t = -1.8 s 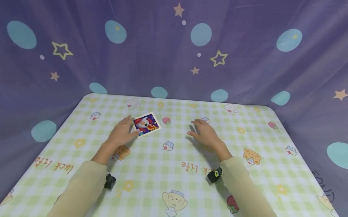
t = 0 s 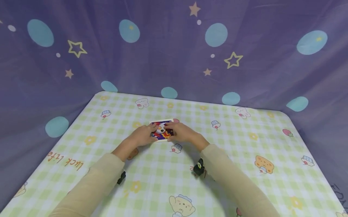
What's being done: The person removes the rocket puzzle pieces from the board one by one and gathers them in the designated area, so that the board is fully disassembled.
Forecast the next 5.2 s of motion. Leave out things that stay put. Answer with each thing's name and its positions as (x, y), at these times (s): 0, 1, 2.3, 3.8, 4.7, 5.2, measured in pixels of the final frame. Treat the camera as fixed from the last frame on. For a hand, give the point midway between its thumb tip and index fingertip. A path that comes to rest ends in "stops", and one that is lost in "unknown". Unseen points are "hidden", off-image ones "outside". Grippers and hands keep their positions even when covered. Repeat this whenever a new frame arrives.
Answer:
square wooden rocket puzzle board: (162, 130) (185, 147) (186, 152) stops
purple corner puzzle piece: (169, 122) hidden hidden hidden hidden (193, 143)
purple, red and white edge puzzle piece: (162, 124) (185, 140) (186, 143) stops
red and purple corner puzzle piece: (154, 124) (178, 138) (178, 142) stops
left hand: (154, 132) (176, 149) (180, 153) (184, 157) stops
right hand: (161, 134) (185, 150) (189, 149) (188, 145) stops

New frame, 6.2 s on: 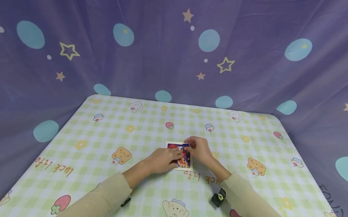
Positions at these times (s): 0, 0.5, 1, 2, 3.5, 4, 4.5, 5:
purple corner puzzle piece: (186, 146) (192, 146) (204, 143) (220, 153) (223, 152) (225, 153) (225, 153) hidden
right hand: (180, 145) (186, 146) (199, 142) (216, 151) (220, 151) (221, 152) (223, 150) (214, 148)

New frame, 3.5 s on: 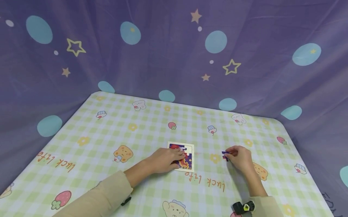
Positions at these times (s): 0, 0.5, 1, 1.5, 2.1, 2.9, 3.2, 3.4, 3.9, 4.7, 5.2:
right hand: (222, 153) (224, 154) (225, 152) (216, 151) (204, 152) (182, 151) (182, 150) (182, 150) (180, 147) (177, 148) (178, 149)

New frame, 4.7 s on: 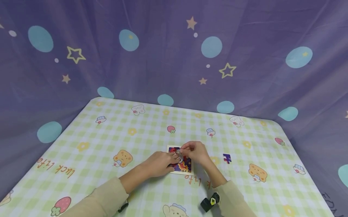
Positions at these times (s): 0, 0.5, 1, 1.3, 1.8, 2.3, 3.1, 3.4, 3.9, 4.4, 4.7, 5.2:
purple, red and white edge puzzle piece: (179, 150) (179, 150) (181, 151) (185, 151) (202, 154) (213, 154) stops
right hand: (176, 151) (177, 152) (180, 152) (185, 151) (202, 153) (214, 152) (215, 156) (215, 156) (215, 156) (213, 154) (205, 152) (190, 152)

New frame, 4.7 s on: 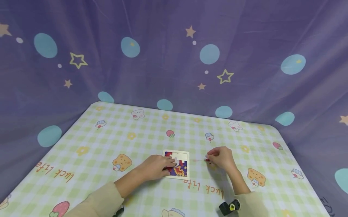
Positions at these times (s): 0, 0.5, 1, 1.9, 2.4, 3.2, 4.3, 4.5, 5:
right hand: (204, 156) (189, 156) (179, 156) (166, 156) (165, 155) (164, 154) (163, 152) (163, 152) (166, 152)

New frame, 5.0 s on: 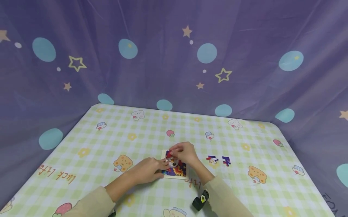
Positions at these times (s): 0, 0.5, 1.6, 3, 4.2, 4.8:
red and purple corner puzzle piece: (170, 154) (178, 156) (196, 156) (196, 157) hidden hidden
left hand: (164, 172) (164, 171) (164, 171) (169, 171) (173, 175) (173, 174)
right hand: (166, 152) (174, 154) (193, 152) (192, 155) (179, 162) (177, 163)

